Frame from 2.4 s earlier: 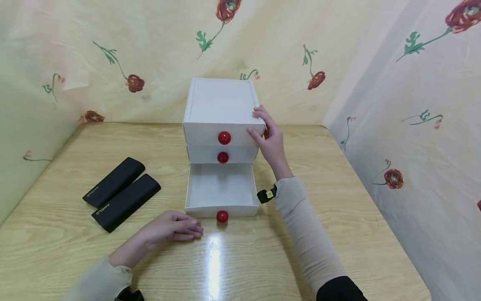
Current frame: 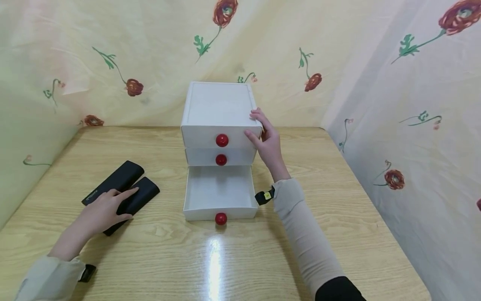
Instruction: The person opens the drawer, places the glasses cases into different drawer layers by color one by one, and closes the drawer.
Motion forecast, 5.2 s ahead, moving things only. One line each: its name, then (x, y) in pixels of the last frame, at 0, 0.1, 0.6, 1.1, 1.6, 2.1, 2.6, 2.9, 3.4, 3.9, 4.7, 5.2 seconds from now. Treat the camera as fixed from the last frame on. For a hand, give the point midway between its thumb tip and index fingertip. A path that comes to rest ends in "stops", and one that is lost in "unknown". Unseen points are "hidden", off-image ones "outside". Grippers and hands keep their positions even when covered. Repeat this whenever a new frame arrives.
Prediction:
black glasses case: (131, 203) (131, 203) (131, 204) (131, 203) (142, 195) (163, 190) (195, 189) (203, 187) (212, 187) (222, 185) stops
left hand: (144, 204) (143, 205) (144, 206) (144, 203) (153, 196) (172, 194) (200, 195) (208, 191) (220, 190) (230, 190) (230, 189) (226, 190)

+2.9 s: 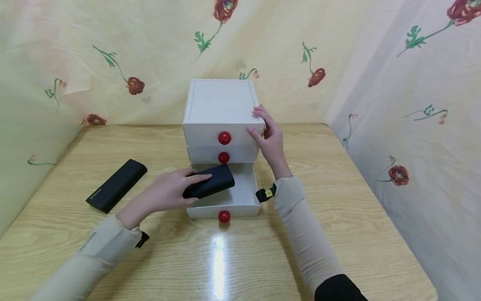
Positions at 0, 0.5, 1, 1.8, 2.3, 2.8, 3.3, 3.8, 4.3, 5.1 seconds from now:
black glasses case: (206, 185) (216, 185) (226, 183) (224, 183) (223, 184) (224, 181) (224, 176) stops
left hand: (212, 189) (224, 188) (233, 187) (233, 186) (229, 188) (227, 184) (227, 179) (227, 178) (225, 177) (204, 175)

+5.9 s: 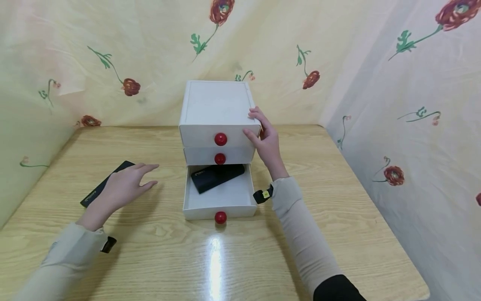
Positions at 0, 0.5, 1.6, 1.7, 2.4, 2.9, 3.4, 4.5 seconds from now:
black glasses case: (103, 185) (103, 185) (112, 188) (113, 188) (112, 188) (111, 188) (110, 188) (135, 185)
left hand: (165, 175) (137, 181) (122, 191) (122, 191) (122, 194) (122, 192) (120, 192) (140, 190)

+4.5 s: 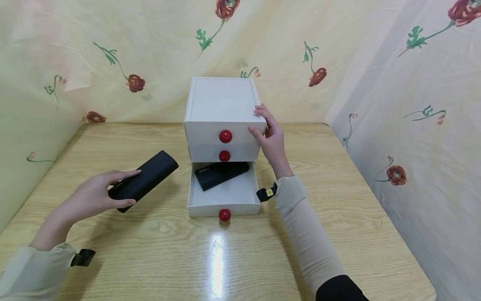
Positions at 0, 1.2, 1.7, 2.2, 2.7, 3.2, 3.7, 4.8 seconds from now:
black glasses case: (143, 181) (185, 181) (201, 183) (215, 181) (224, 183) (225, 188) stops
left hand: (146, 186) (184, 185) (199, 188) (213, 186) (223, 188) (226, 192) stops

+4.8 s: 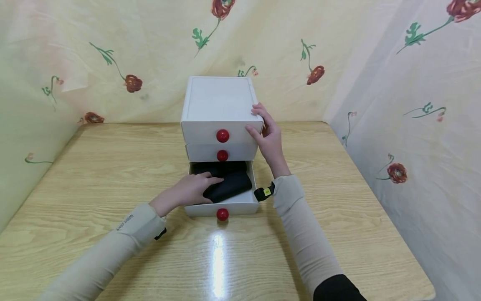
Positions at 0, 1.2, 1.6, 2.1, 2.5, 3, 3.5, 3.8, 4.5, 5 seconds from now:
left hand: (225, 193) (222, 188) (222, 195) (219, 205) (219, 220) (221, 221) (227, 224) (231, 221) (233, 216) (230, 213)

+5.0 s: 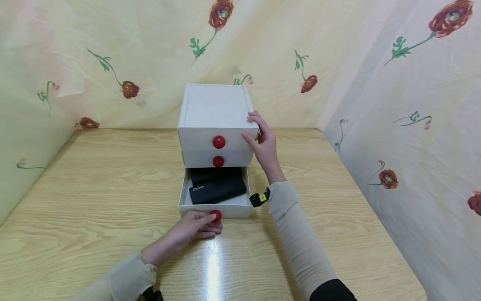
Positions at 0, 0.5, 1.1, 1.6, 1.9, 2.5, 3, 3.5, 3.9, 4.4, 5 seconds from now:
white drawer with red knob: (216, 207) (215, 202) (215, 202) (217, 200) (217, 195) (217, 185) (216, 181) (217, 177) (216, 173) stops
left hand: (226, 219) (226, 215) (226, 215) (228, 213) (227, 208) (227, 197) (228, 190) (227, 186) (226, 181) stops

